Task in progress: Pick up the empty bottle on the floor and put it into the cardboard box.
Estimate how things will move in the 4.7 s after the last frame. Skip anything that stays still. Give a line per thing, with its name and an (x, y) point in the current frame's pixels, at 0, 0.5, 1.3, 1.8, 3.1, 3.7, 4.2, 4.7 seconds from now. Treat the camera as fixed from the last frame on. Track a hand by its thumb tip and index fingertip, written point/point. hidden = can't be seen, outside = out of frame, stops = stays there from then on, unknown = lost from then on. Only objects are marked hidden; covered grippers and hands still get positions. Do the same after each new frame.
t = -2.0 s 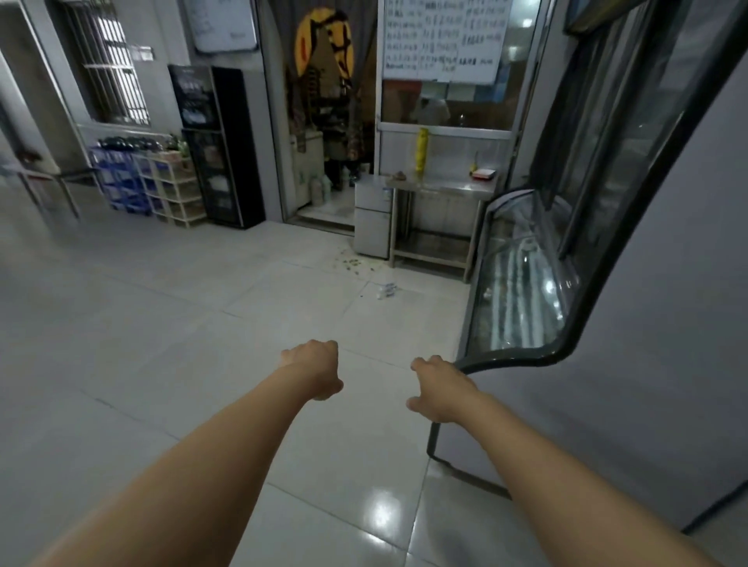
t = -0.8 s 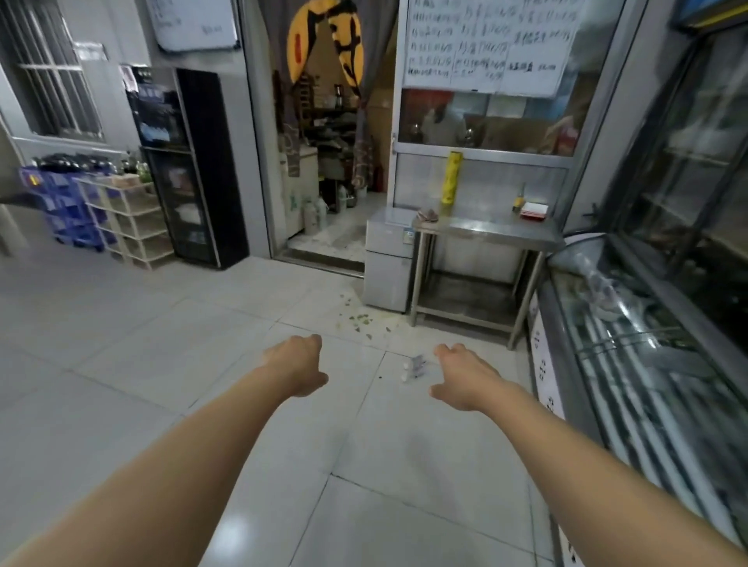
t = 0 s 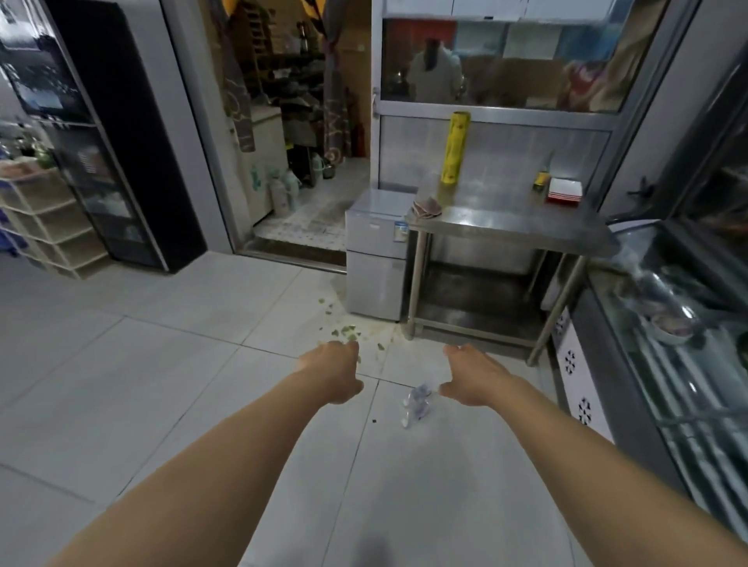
clear plastic bottle with white cap: (414, 396) (414, 396) (414, 396) (414, 396) (418, 394) (446, 347) (476, 291) (476, 287)
clear plastic bottle with white cap: (416, 412) (416, 412) (416, 412) (416, 412) (421, 412) (455, 369) (482, 315) (454, 324)
left hand: (361, 377)/(351, 348) (369, 284)/(370, 270) (419, 291)/(422, 287) (412, 330)/(416, 329) (418, 398)/(417, 393) (446, 352)/(446, 343) (472, 296)/(476, 289) (463, 290)/(485, 286)
right hand: (440, 386)/(447, 351) (420, 300)/(433, 287) (449, 313)/(463, 313) (420, 351)/(431, 355) (413, 411)/(427, 415) (448, 366)/(464, 371) (471, 313)/(494, 317) (442, 320)/(461, 332)

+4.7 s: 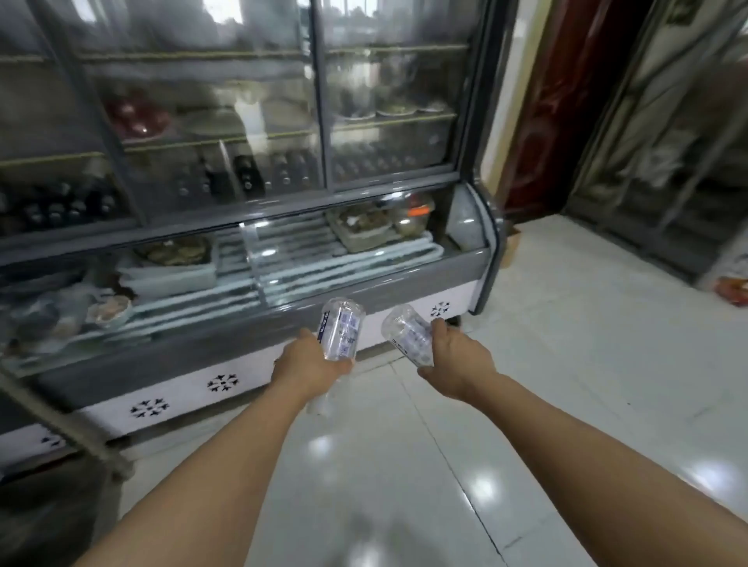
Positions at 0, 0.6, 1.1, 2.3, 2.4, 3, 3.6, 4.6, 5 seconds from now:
clear plastic bottle with white cap: (335, 348) (588, 277) (638, 217) (623, 139) (616, 134) (590, 123) (546, 134) (523, 171) (512, 196)
clear plastic bottle with white cap: (418, 344) (707, 285) (729, 217) (671, 132) (663, 125) (621, 111) (566, 117) (510, 154) (501, 180)
left hand: (352, 361)/(318, 346) (624, 288)/(584, 269) (667, 217)/(640, 203) (640, 136)/(624, 131) (633, 130)/(617, 126) (604, 117)/(592, 115) (557, 126)/(547, 127) (526, 162)/(525, 169) (514, 188)/(514, 195)
right hand: (417, 363)/(433, 327) (700, 306)/(717, 280) (722, 232)/(738, 214) (669, 141)/(673, 130) (662, 134)/(666, 123) (623, 116)/(621, 108) (570, 119)/(564, 114) (515, 156)/(504, 154) (506, 182)/(496, 181)

